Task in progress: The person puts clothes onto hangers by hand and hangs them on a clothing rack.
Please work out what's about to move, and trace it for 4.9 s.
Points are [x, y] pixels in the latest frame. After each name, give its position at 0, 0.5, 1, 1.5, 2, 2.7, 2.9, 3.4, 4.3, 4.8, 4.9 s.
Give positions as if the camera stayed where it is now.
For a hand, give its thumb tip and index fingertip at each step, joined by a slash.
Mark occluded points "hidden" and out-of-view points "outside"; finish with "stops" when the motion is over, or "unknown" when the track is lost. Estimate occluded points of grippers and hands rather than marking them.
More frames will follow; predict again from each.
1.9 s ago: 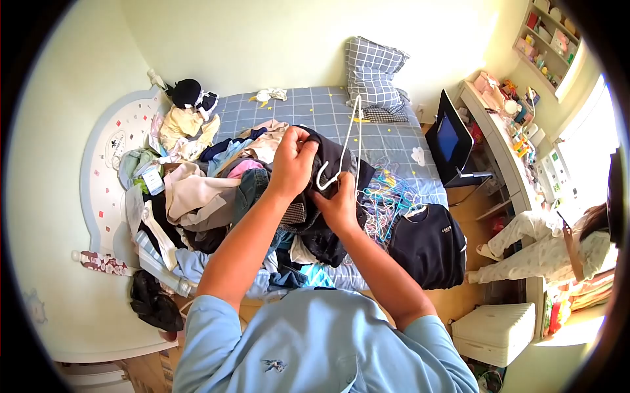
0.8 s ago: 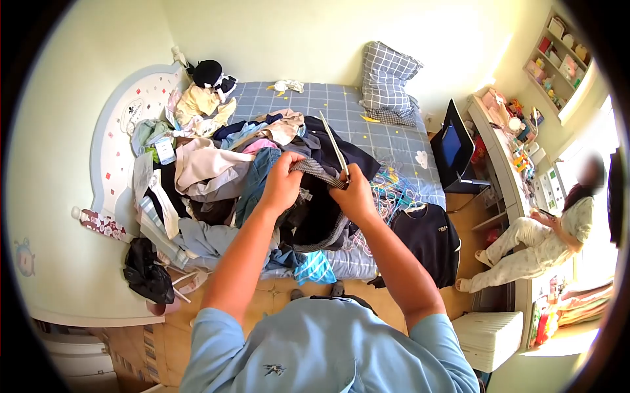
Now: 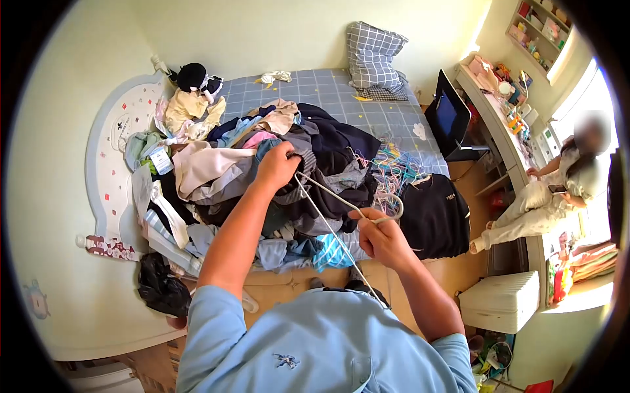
dark top with gray sleeves and checked collar: [315, 201] [338, 209] [351, 209] [345, 194] [316, 205] [331, 206] [325, 205] [375, 215] [486, 296] [479, 274] [475, 265]
white wire hanger: [345, 221] [359, 223] [365, 184] [357, 158] [315, 164] [319, 171] [324, 165] [385, 170] [527, 264] [501, 239] [498, 233]
left hand: [300, 158]/[294, 153] [348, 182]/[346, 171] [348, 175]/[340, 168] [324, 148]/[314, 140] [277, 146]/[261, 164] [295, 163]/[274, 173] [306, 158]/[283, 168] [356, 172]/[334, 170] [471, 293]/[470, 287] [446, 268]/[446, 265] [445, 262]/[444, 258]
right hand: [362, 219]/[351, 221] [359, 200]/[354, 200] [385, 187]/[392, 177] [334, 248]/[325, 220] [372, 220]/[370, 212] [390, 206]/[392, 197] [366, 224]/[357, 207] [422, 195]/[422, 182] [544, 273]/[547, 265] [518, 245]/[519, 240] [514, 238]/[515, 234]

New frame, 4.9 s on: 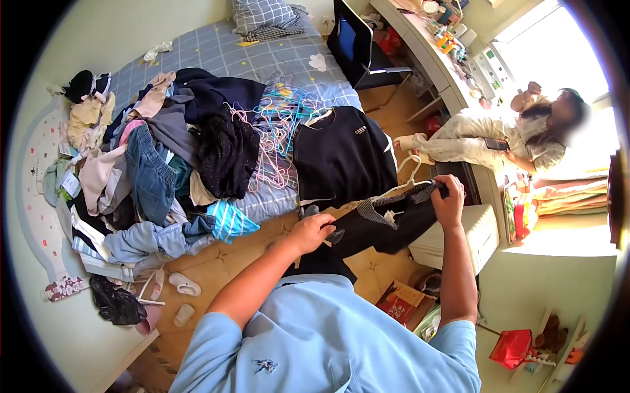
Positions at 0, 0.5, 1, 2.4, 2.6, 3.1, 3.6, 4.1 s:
dark top with gray sleeves and checked collar: [386, 224] [350, 152] [330, 150] [338, 148] stops
white wire hanger: [408, 183] [347, 105] hidden hidden hidden hidden hidden hidden
black speckled top: [228, 154] [228, 154] [228, 154] [167, 144] [170, 147] [139, 164] [154, 187] [132, 200]
left hand: [333, 228]/[333, 222] [309, 162]/[301, 148] [231, 144]/[213, 134] [154, 157]/[143, 145] [126, 152]/[126, 149] [97, 178]/[96, 171] [114, 181]/[115, 168] [86, 217]/[82, 202]
right hand: [437, 189]/[437, 182] [369, 100]/[369, 96] [325, 102]/[323, 94] [146, 89]/[147, 107] [160, 65]/[161, 81] [152, 59]/[150, 63] [144, 187]/[145, 188] [127, 159]/[125, 149]

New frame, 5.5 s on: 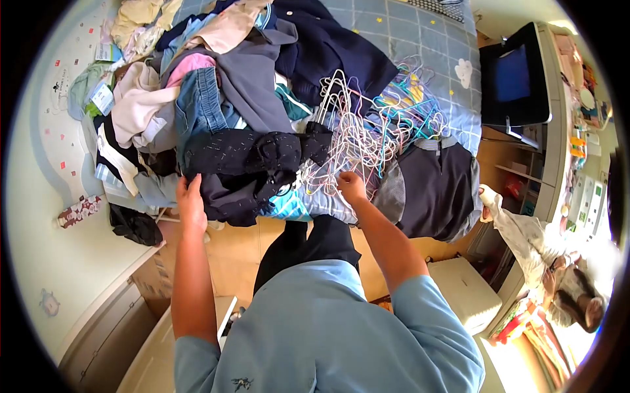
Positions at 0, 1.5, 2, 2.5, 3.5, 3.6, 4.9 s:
black speckled top: [246, 172] [203, 222] [179, 278] [178, 294] [159, 320] [163, 318] [159, 285]
pink hanger: [345, 157] [243, 287] [210, 295] [204, 321] [152, 293] [152, 292] [124, 274]
left hand: [197, 174]/[194, 170] [157, 190]/[154, 176] [185, 275]/[177, 260] [168, 280]/[167, 269] [145, 300]/[135, 303] [147, 297]/[135, 295] [99, 277]/[103, 260]
right hand: [337, 179]/[339, 175] [242, 293]/[244, 259] [193, 284]/[194, 282] [186, 314]/[183, 293] [157, 295]/[155, 295] [156, 292]/[155, 293] [223, 251]/[232, 245]

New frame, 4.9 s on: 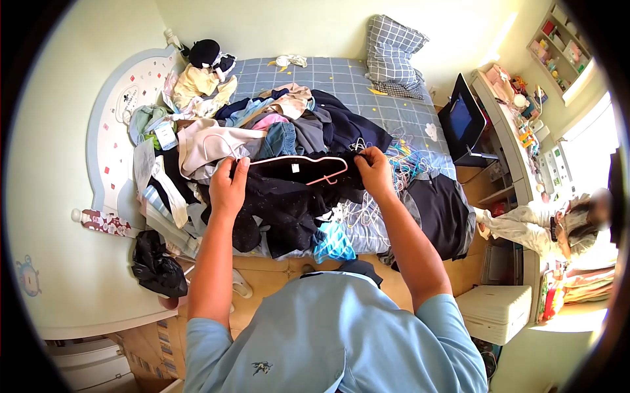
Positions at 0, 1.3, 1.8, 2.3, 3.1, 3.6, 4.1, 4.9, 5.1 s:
dark top with gray sleeves and checked collar: [435, 214] [435, 214] [435, 214] [435, 214] [435, 214] [435, 214] [435, 214] [435, 214] [424, 208]
black speckled top: [285, 201] [330, 215] [432, 224] [454, 252] [478, 276] [460, 207] [444, 194] [451, 192] [450, 193]
pink hanger: [276, 165] [316, 174] [443, 196] [483, 218] [502, 246] [455, 189] [433, 170] [439, 180] [438, 181]
black logo sweatshirt with white hanger: hidden hidden hidden hidden hidden hidden hidden [451, 165] [431, 181]
left hand: [247, 159]/[242, 164] [320, 171]/[306, 172] [414, 220]/[408, 207] [400, 230]/[405, 225] [445, 268]/[444, 264] [432, 215]/[428, 205] [430, 195]/[425, 183] [436, 185]/[434, 180] [436, 188]/[435, 184]
right hand: [356, 158]/[359, 157] [372, 187]/[372, 176] [465, 207]/[469, 199] [502, 228]/[507, 219] [518, 244]/[523, 243] [467, 184]/[470, 182] [438, 175]/[439, 171] [449, 175]/[445, 173] [437, 176]/[436, 173]

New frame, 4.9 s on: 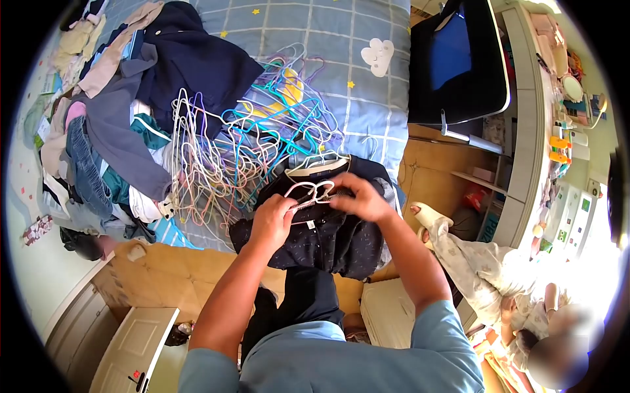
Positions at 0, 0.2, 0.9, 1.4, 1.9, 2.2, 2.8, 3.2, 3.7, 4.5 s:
dark top with gray sleeves and checked collar: [388, 196] [332, 182] [378, 296] [271, 388] outside outside outside outside outside outside
white wire hanger: [321, 193] [319, 195] [309, 274] outside outside outside outside outside outside outside
black speckled top: [320, 239] [321, 236] [311, 303] outside outside outside outside outside outside outside
pink hanger: [307, 199] [306, 201] [298, 277] outside outside outside outside outside outside outside
black logo sweatshirt with white hanger: [359, 169] [316, 175] [345, 297] outside outside outside outside outside outside outside
left hand: [292, 212]/[293, 201] [293, 216]/[292, 210] [284, 279]/[280, 274] [242, 392]/outside outside outside outside outside outside outside
right hand: [336, 196]/[333, 185] [342, 162]/[343, 152] [337, 282]/[345, 266] outside outside outside outside outside outside outside

